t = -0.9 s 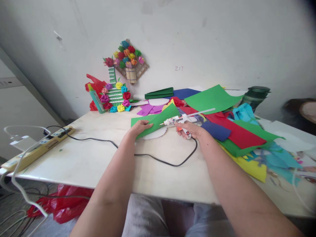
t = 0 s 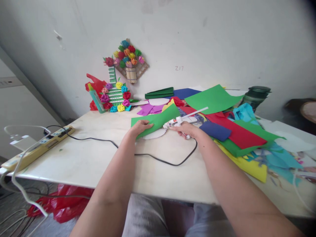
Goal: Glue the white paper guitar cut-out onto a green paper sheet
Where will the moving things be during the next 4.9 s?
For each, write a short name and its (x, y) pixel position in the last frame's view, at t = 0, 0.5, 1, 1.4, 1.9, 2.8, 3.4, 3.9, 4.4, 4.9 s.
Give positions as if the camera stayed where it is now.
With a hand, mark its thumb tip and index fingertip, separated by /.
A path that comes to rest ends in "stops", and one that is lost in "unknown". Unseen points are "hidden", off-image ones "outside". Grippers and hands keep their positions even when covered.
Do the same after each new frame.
white hot glue gun: (177, 122) (179, 118) (182, 116) (183, 114) (182, 114) (179, 114) (179, 114) (178, 114) (182, 113) (181, 114)
left hand: (154, 125)/(147, 128) (155, 126)/(153, 128) (156, 127)/(154, 127) (157, 127)/(154, 128) (159, 128)/(151, 131) (159, 128)/(149, 129) (160, 130)/(151, 131) (160, 130)/(151, 131) (157, 127)/(153, 131) (157, 130)/(159, 124)
right hand: (171, 128)/(178, 133) (175, 122)/(178, 130) (178, 118)/(178, 124) (178, 116)/(177, 121) (176, 114)/(175, 119) (170, 117)/(169, 116) (170, 117)/(170, 115) (169, 118)/(169, 117) (175, 114)/(173, 113) (174, 115)/(173, 113)

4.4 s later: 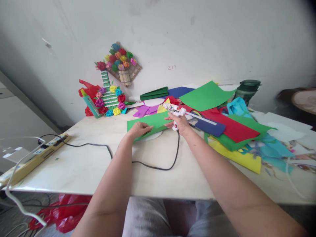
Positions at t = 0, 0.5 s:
left hand: (152, 127)/(149, 132) (154, 131)/(155, 125)

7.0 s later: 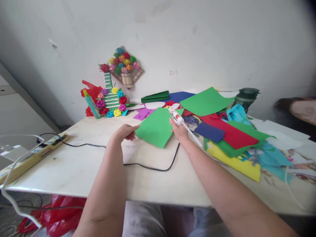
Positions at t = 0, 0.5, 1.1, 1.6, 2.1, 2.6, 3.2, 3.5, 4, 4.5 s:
green paper sheet: (158, 126) (158, 126) (155, 120) (156, 128) (156, 123) (157, 121) (156, 120) stops
white hot glue gun: hidden (174, 118) (173, 118) (174, 119) (178, 118) (182, 117) (181, 116) (183, 116) (180, 117) (173, 118)
left hand: (143, 126)/(137, 134) (148, 131)/(141, 123) (135, 123)/(131, 119) (150, 129)/(149, 128) (155, 147)/(159, 132) (157, 139)/(157, 136) (162, 133)/(156, 135) (157, 129)/(152, 134) (156, 127)/(153, 131) (157, 137)/(153, 133)

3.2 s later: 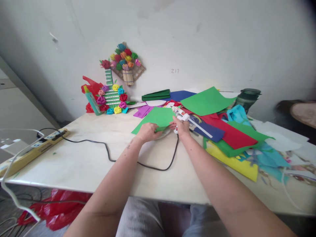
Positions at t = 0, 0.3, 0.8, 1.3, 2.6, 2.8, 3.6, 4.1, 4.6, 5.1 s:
white hot glue gun: (181, 115) (183, 115) (181, 116) (174, 116) (180, 117) stops
left hand: (162, 132)/(156, 133) (157, 127)/(151, 132) (156, 125)/(152, 129) (157, 135)/(152, 131) (152, 129)/(151, 130) (153, 131)/(152, 131) (152, 128)/(151, 129) (152, 132)/(152, 130) (154, 127)/(152, 129) (160, 132)/(156, 129)
right hand: (173, 117)/(174, 118) (175, 115)/(175, 117) (172, 117)/(172, 118) (166, 119)/(166, 118) (173, 117)/(174, 120) stops

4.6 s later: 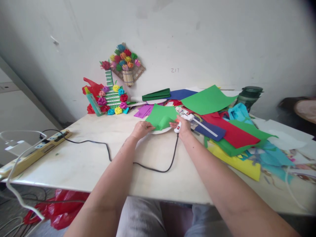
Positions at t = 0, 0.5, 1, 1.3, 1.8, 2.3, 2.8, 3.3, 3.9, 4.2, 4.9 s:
white hot glue gun: (184, 115) (182, 116) (182, 115) (183, 115) (178, 120) (175, 124) (175, 124) (174, 124) (177, 122) (177, 122) (179, 121)
left hand: (154, 127)/(152, 129) (160, 131)/(156, 129) (159, 126)/(151, 132) stops
right hand: (177, 116)/(178, 118) (175, 117)/(176, 119) (174, 115)/(173, 118) (175, 116)/(175, 119) (175, 126)/(176, 131) (172, 130)/(176, 136) (171, 130)/(177, 136) (169, 131)/(176, 135) (172, 130)/(179, 133) (172, 129)/(180, 133) (173, 128)/(182, 131)

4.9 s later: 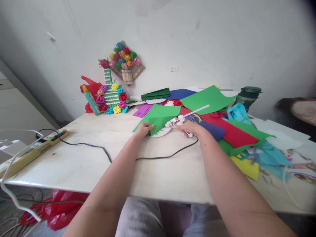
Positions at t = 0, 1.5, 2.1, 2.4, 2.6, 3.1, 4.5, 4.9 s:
green paper sheet: (156, 117) (158, 120) (159, 123) (159, 122) (160, 123) (159, 122) stops
white hot glue gun: (179, 120) (182, 113) (177, 116) (178, 115) stops
left hand: (157, 125)/(150, 129) (162, 132)/(160, 124) (163, 132)/(159, 122) (165, 137)/(163, 125) (167, 139)/(167, 129) (172, 141)/(169, 129) (166, 145)/(166, 134) (170, 144)/(165, 133)
right hand: (173, 127)/(182, 130) (177, 117)/(176, 121) (170, 118)/(170, 121) (171, 117)/(171, 119) stops

